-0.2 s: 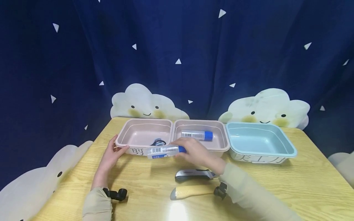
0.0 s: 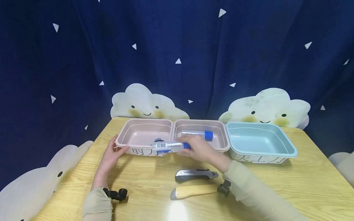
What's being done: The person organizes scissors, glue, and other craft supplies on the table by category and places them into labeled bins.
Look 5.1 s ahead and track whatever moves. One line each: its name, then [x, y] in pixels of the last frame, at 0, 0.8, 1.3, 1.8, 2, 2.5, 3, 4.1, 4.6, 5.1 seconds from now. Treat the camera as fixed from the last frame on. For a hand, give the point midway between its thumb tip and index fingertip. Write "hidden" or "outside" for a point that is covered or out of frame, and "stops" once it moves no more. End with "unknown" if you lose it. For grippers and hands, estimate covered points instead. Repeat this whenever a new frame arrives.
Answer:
clear glue bottle with blue cap: [171, 147] [190, 135] [195, 137] [197, 138] [197, 138] [196, 140] [197, 143] stops
right hand: [179, 146] [197, 134] [202, 134] [203, 137] [202, 138] [202, 139] [203, 140] [202, 147] [197, 165] [192, 172]

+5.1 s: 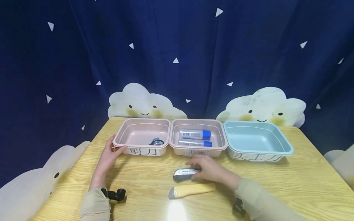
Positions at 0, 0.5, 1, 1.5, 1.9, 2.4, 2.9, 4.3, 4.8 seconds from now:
black and white utility knife: [194, 174] [195, 174] [199, 167] [210, 161] [221, 151] [233, 144] [243, 137] [249, 141] [249, 143]
right hand: [190, 171] [187, 174] [192, 168] [204, 162] [216, 152] [229, 144] [237, 137] [243, 140] [242, 143]

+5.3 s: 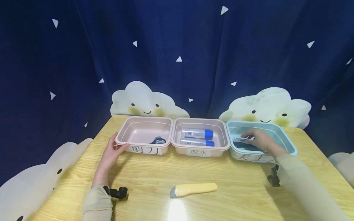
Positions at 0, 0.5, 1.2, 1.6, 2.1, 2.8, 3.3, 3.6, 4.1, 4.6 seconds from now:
yellow utility knife: [194, 189] [194, 189] [194, 189] [194, 189] [194, 189] [194, 189] [204, 175] [216, 165] [232, 148] [241, 141]
right hand: [244, 139] [236, 139] [218, 157] [207, 172] [197, 187] [196, 190] [206, 175] [218, 165] [235, 149] [244, 141]

